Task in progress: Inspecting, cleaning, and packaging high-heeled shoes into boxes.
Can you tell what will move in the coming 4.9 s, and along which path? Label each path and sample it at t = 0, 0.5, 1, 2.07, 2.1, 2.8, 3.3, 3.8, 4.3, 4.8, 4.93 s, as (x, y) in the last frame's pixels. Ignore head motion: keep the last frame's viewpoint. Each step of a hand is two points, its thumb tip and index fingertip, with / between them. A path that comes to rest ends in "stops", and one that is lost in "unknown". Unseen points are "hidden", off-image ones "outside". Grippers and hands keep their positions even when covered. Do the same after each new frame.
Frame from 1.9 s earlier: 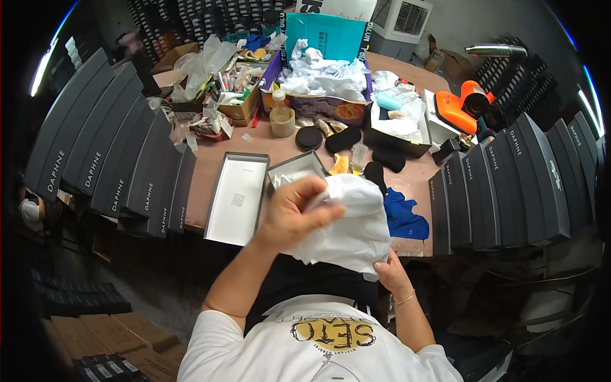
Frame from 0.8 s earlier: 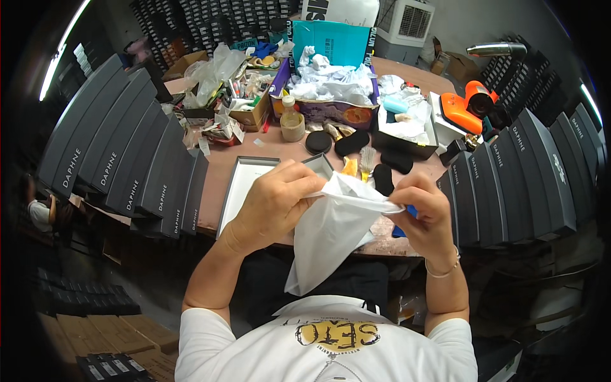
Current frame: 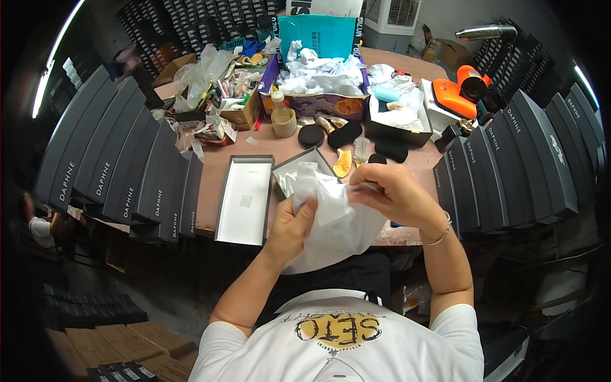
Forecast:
shoe wrapped in white bag: (332, 218) (317, 207) (360, 212) (325, 204) (322, 204) (317, 203) hidden hidden hidden hidden hidden
gray shoebox base: (301, 170) (301, 170) (301, 170) (301, 170) (301, 170) (301, 170) (317, 203) (349, 182) (549, 158) (552, 147) (552, 147)
gray shoebox lid: (245, 199) (245, 199) (245, 199) (245, 199) (245, 199) (241, 192) (317, 197) (327, 177) (562, 125) stops
left hand: (319, 211)/(318, 182) (288, 180)/(298, 166) (367, 248)/(367, 220) (322, 222)/(321, 214) (323, 222)/(322, 214) (263, 215)/(256, 216) (302, 218)/(294, 209) (298, 198)/(322, 193) (538, 216)/(543, 170) (329, 260)/(324, 255) (334, 263)/(331, 264)
right hand: (351, 204)/(358, 193) (326, 254)/(327, 218) (370, 214)/(349, 211) (320, 182)/(311, 163) (313, 183)/(307, 166) (328, 221)/(327, 199) (338, 190)/(349, 190) (361, 226)/(374, 180) unknown

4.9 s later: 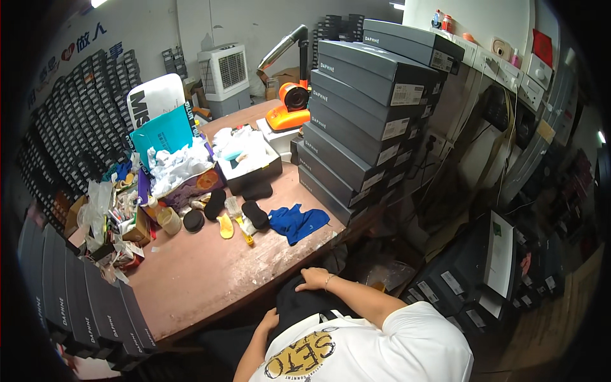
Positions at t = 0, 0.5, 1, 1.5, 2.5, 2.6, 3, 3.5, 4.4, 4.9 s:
gray shoebox base: hidden hidden hidden hidden hidden hidden hidden hidden (209, 280) (230, 299)
gray shoebox lid: hidden hidden hidden hidden hidden hidden hidden hidden (211, 274) (200, 264)
left hand: (281, 306)/(281, 309) (285, 328)/(284, 325) (248, 305)/(247, 309) (259, 312)/(261, 314) (229, 348)/(220, 352) (236, 351)/(235, 356) (273, 373)/(279, 381) (247, 346)/(233, 345) (207, 292)/(203, 290) (172, 295)/(164, 293)
right hand: (297, 289)/(307, 280) (305, 301)/(312, 296) (300, 294)/(307, 286) (305, 293)/(307, 289) (270, 314)/(265, 315) (270, 314)/(265, 314) (248, 318)/(243, 317) unknown

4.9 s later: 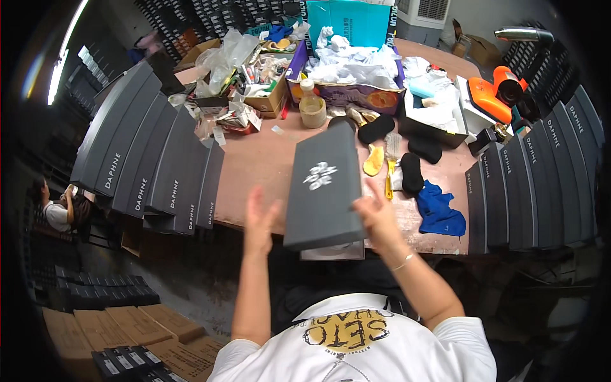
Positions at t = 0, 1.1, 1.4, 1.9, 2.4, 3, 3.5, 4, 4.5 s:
gray shoebox base: (332, 250) (337, 207) (341, 221) (326, 202) stops
gray shoebox lid: (325, 186) (269, 182) stops
silver high-heeled shoe: hidden (323, 208) (323, 208) (323, 208) (323, 208) (328, 209) (289, 247) (309, 250) (296, 262)
left hand: (270, 200)/(260, 187) (280, 329)/(280, 329) (268, 324)/(268, 324) (251, 305)/(254, 300) (277, 260)/(278, 254) (319, 262)/(318, 256) (265, 219)/(295, 222) (284, 218)/(306, 221) (272, 229)/(296, 235)
right hand: (354, 203)/(364, 181) (338, 270)/(341, 268) (340, 277)/(338, 272) (321, 263)/(327, 251) (342, 273)/(346, 265) (328, 231)/(334, 220) (291, 263)/(287, 247) (307, 256)/(314, 232) (296, 275)/(291, 254)

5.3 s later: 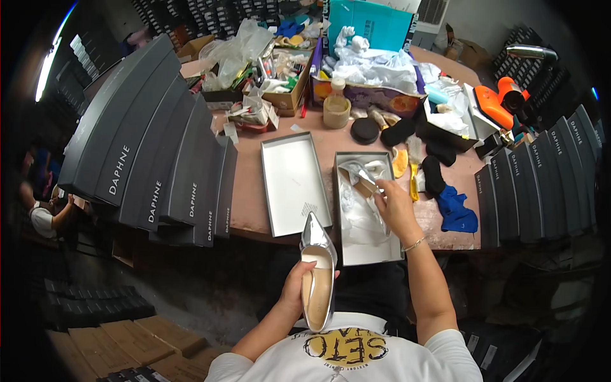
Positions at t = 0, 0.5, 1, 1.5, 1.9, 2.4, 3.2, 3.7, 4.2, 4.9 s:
silver high-heeled shoe: (317, 272) (314, 287) (317, 259) (298, 180) (294, 187) (294, 187) (294, 187) (294, 187) (294, 187) (297, 182)
silver high-heeled shoe: (367, 181) (368, 187) (367, 181) (423, 182) (413, 211) stops
white shoe bag: (361, 218) (361, 218) (361, 218) (361, 218) (358, 200) (363, 196) (374, 207) (335, 154) (361, 199) (363, 214)
white foam insert: hidden hidden hidden hidden hidden hidden hidden hidden (390, 161) (363, 180)
left hand: (314, 263)/(323, 253) (320, 284)/(319, 263) (316, 259)/(325, 252) (305, 187)/(291, 155) (359, 246)/(357, 245) (355, 247)/(351, 243) (372, 196)/(369, 176) (331, 175)/(330, 167) (367, 221)/(369, 214) (291, 193)/(292, 181)
right hand: (377, 196)/(378, 183) (344, 204)/(345, 197) (367, 191)/(371, 175) (433, 180)/(432, 166) (365, 195)/(363, 186) (380, 210)/(380, 206) (378, 172)/(378, 169) (369, 184)/(373, 172) (386, 174)/(388, 151) (368, 194)/(373, 184)

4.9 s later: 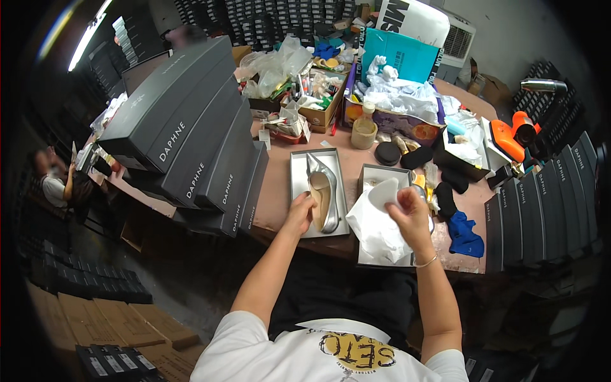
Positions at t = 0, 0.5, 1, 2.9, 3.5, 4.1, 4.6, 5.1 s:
silver high-heeled shoe: (322, 193) (322, 257) (329, 276) (340, 267) (321, 184) stops
silver high-heeled shoe: (427, 215) (427, 215) (427, 215) (427, 215) (427, 215) (420, 211) (400, 284) (363, 276)
white foam insert: (384, 194) (324, 252) hidden (337, 249) hidden hidden hidden hidden
white foam insert: hidden hidden hidden hidden hidden hidden (397, 286) (353, 266)
crumpled white paper wad: hidden hidden hidden hidden hidden hidden (341, 298) (350, 308)
left hand: (315, 201)/(317, 191) (318, 245)/(327, 236) (318, 260)/(323, 246) (328, 258)/(328, 247) (351, 284)/(352, 275) (373, 257)/(375, 242) (370, 239)/(380, 255) (341, 268)/(360, 272)
right hand: (388, 206)/(393, 198) (328, 263)/(328, 250) (319, 240)/(312, 215) (334, 254)/(342, 217) (366, 263)/(370, 247) (424, 226)/(430, 214) (402, 278)/(382, 265) (364, 265)/(365, 253)

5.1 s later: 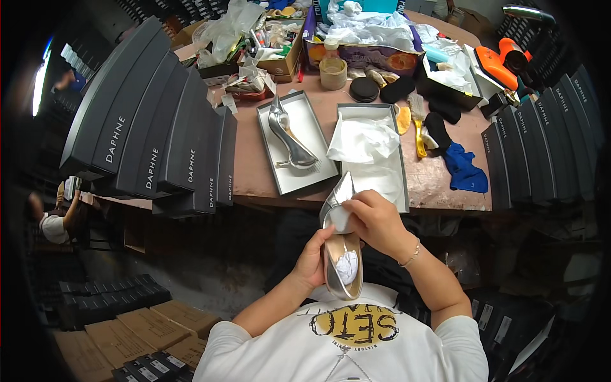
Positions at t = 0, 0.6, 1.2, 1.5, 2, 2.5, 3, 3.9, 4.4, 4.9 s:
silver high-heeled shoe: (290, 136) (290, 136) (290, 136) (290, 136) (290, 136) (290, 136) (290, 136) (293, 151) (285, 151) (334, 207)
silver high-heeled shoe: (342, 237) (328, 228) (341, 236) (322, 222) (328, 221) (335, 222) (353, 208) (366, 163) (365, 148) (383, 199)
white foam insert: (340, 220) (341, 216) (326, 209) (320, 206) (324, 203) (335, 196) (346, 188) hidden hidden hidden
crumpled white paper wad: (347, 266) (333, 246) (354, 252) (333, 255) (336, 221) hidden hidden hidden hidden hidden
left hand: (328, 224)/(351, 223) (324, 221)/(334, 216) (339, 238)/(335, 219) (316, 222)/(324, 208) (307, 214)/(330, 208) (326, 220)/(327, 206) (346, 215)/(341, 195) (310, 168)/(291, 152) (289, 184)/(295, 154) (330, 239)/(351, 211)
right hand: (352, 216)/(350, 203) (349, 219)/(350, 206) (325, 207)/(307, 185) (339, 261)/(330, 242) (345, 229)/(341, 213) (335, 220)/(335, 211) (355, 188)/(352, 159) (370, 179)/(380, 174) (374, 177)/(378, 162) (404, 222)/(368, 204)

